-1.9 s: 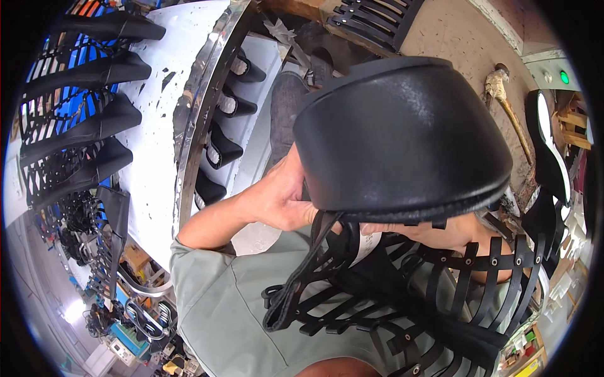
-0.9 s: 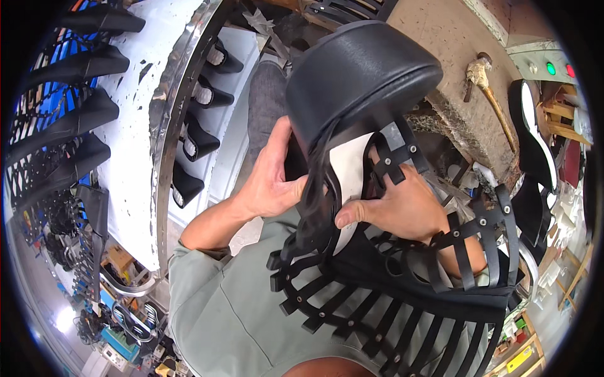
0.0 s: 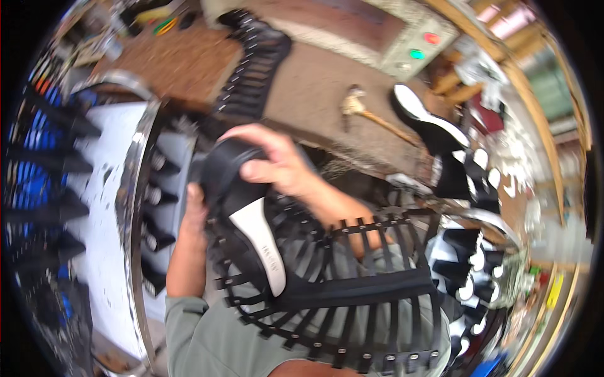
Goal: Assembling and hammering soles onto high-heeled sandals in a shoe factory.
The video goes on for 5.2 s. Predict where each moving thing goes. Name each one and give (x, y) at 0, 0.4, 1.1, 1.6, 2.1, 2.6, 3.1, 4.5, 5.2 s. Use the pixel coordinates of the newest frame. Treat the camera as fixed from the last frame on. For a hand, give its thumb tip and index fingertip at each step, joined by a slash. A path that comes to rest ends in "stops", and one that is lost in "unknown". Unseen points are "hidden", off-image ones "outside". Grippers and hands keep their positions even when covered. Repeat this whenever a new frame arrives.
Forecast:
black gladiator wedge sandal: (278, 259) (281, 235) (273, 194) (261, 166) (286, 213) (276, 229) (299, 242) (263, 235) (273, 220)
black wedge sole with white top: (429, 121) (443, 123) (328, 11) stops
wooden-handled hammer: (373, 115) (373, 115) (373, 115) (373, 115) (369, 108) (373, 122) (291, 170) (293, 184) (320, 176)
left hand: (213, 177)/(240, 154) (200, 179)/(217, 172) (191, 170)/(211, 159) (173, 153)/(195, 136) (190, 193)/(225, 155) (199, 222)/(218, 162) (236, 255)/(233, 165) (205, 156)/(239, 133) (250, 166)/(255, 140)
right hand: (258, 171)/(237, 132) (405, 117)/(429, 99) (336, 25)/(346, 14) (346, 53)/(340, 39) (373, 121)/(359, 103) (377, 103)/(367, 92) (327, 148)/(285, 147) (300, 176)/(277, 175) (318, 182)/(300, 187)

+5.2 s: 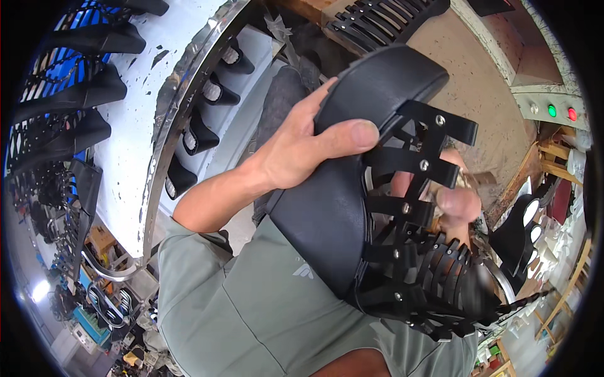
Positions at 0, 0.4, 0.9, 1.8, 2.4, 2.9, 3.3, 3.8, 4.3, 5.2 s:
black gladiator wedge sandal: (368, 207) (349, 201) (344, 206) (371, 220) (380, 224) (395, 215) (424, 177) (443, 253) (436, 266) (434, 186)
wooden-handled hammer: (448, 193) (411, 252) (435, 243) (434, 231) (452, 262) hidden hidden hidden hidden (476, 222)
left hand: (377, 133)/(380, 92) (328, 110)/(338, 106) (326, 112)/(339, 95) (380, 144)/(392, 94) (373, 156)/(393, 101) (323, 207)/(325, 159) (352, 195)/(355, 127) (349, 237)/(369, 179) (350, 263)/(377, 215) (425, 190)/(408, 128)
right hand: (446, 202)/(416, 185) (405, 282)/(389, 258) (396, 263)/(393, 241) (408, 260)/(422, 226) (406, 252)/(431, 225) (396, 179)/(393, 172) (395, 158)/(389, 139) (398, 149)/(384, 130) (428, 171)/(407, 153) (495, 228)/(459, 186)

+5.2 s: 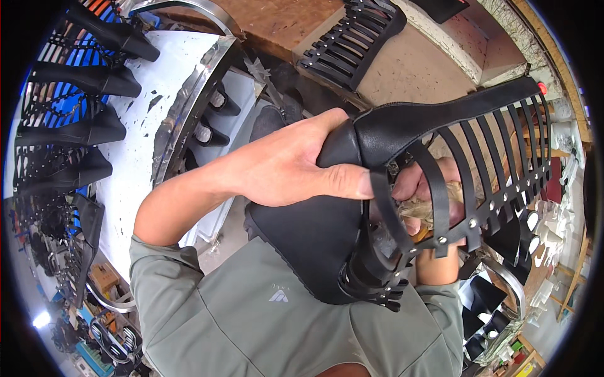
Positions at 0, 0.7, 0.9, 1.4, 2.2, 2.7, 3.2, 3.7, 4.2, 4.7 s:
black gladiator wedge sandal: (387, 188) (380, 188) (368, 180) (359, 180) (349, 167) (355, 189) (334, 186) (368, 186) (374, 185) (349, 175)
wooden-handled hammer: (429, 209) (415, 208) (432, 224) (409, 277) (421, 232) (422, 263) (408, 275) (425, 272) (445, 269) (407, 246)
left hand: (372, 191)/(361, 144) (382, 167)/(374, 145) (367, 153)/(364, 136) (363, 143)/(355, 137) (274, 205)/(309, 171) (277, 207)/(311, 181) (272, 183)/(310, 179) (293, 202)/(318, 171) (305, 192)/(337, 171) (273, 172)/(311, 168)
right hand: (452, 211)/(412, 183) (437, 223)/(406, 196) (416, 231)/(401, 208) (390, 277)/(389, 256) (399, 252)/(384, 227) (392, 284)/(382, 264) (384, 295)/(369, 280) (403, 273)/(386, 263) (417, 277)/(406, 271) (389, 269)/(374, 258)

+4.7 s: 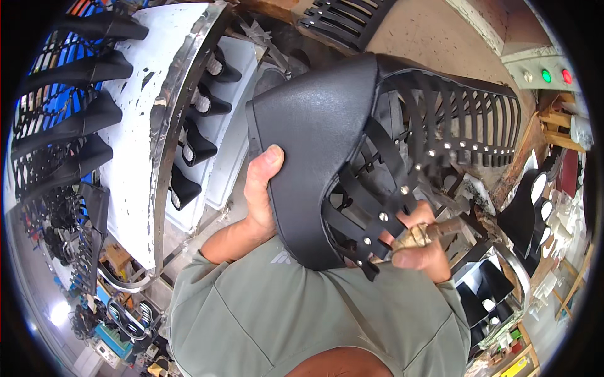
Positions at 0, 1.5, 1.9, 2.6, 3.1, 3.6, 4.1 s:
black gladiator wedge sandal: (359, 151) (449, 108) (350, 59) (93, 278) (84, 178) (76, 180) (85, 241)
wooden-handled hammer: (418, 236) (487, 119) stops
black gladiator wedge sandal: (85, 226) (85, 226) (85, 226) (88, 232) (91, 236) (62, 200) (59, 211)
left hand: (271, 150)/(317, 141) (366, 260)/(367, 160) (291, 238)/(258, 122) (126, 259)/(127, 264) (99, 234)/(106, 232) (80, 186)/(76, 205) (119, 248)/(116, 254)
right hand: (397, 259)/(382, 246) (433, 130)/(427, 123) (412, 103)/(400, 95) (196, 155)/(198, 145) (139, 215)/(117, 178) (143, 215)/(118, 176) (159, 228)/(126, 211)

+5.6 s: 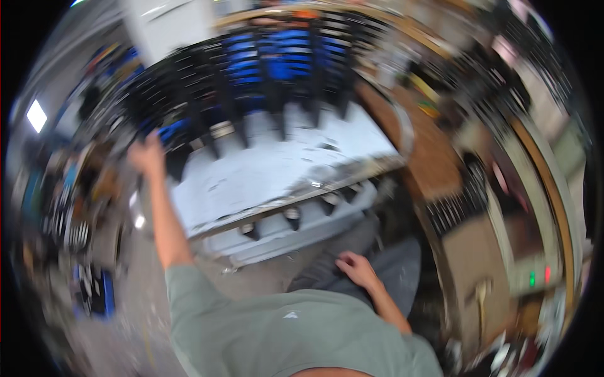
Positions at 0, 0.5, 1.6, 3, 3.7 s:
black strappy sandal upper: (461, 198) (461, 198) (461, 198) (461, 198) (451, 210)
pair of black strappy uppers: (466, 70) (466, 70) (466, 70) (427, 92) (434, 141)
black strappy sandal upper: (501, 101) (501, 101) (501, 101) (514, 159) (515, 246)
left hand: (146, 137)/(137, 146) (329, 249)/(326, 234) (421, 205)/(419, 195) (455, 108)/(441, 96) (470, 180)/(461, 185)
right hand: (335, 262)/(338, 256) (360, 269)/(361, 265) (468, 224)/(466, 223) (542, 157)/(549, 166) (538, 238)/(539, 233)

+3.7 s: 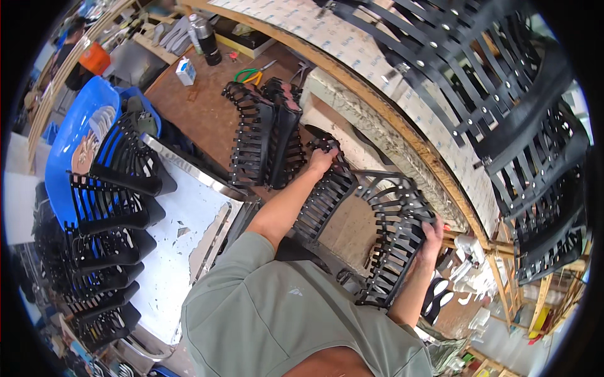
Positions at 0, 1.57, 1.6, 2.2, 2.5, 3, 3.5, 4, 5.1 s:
black wedge sole with white top: (385, 152) (385, 152) (385, 152) (385, 152) (388, 153) (354, 257) (324, 280) (357, 232) (370, 249)
black strappy sandal upper: (326, 188) (299, 267) (296, 268) (297, 270) (298, 261) (310, 281) (347, 290) (383, 297) (360, 285)
black strappy sandal upper: (396, 236) (334, 194) stops
left hand: (337, 151)/(330, 152) (303, 256)/(305, 243) (298, 256)/(301, 245) (296, 260)/(298, 253) (298, 256)/(299, 250) (308, 281)/(312, 267) (350, 305)/(360, 281) (332, 215)/(323, 198) (379, 248)/(381, 239)
right hand: (425, 224)/(431, 211) (295, 286)/(314, 274) (295, 291)/(310, 276) (408, 166)/(415, 162) (404, 153)/(414, 147) (369, 263)/(394, 260) (369, 288)/(381, 283) (392, 273)/(389, 267) (365, 281)/(365, 279)

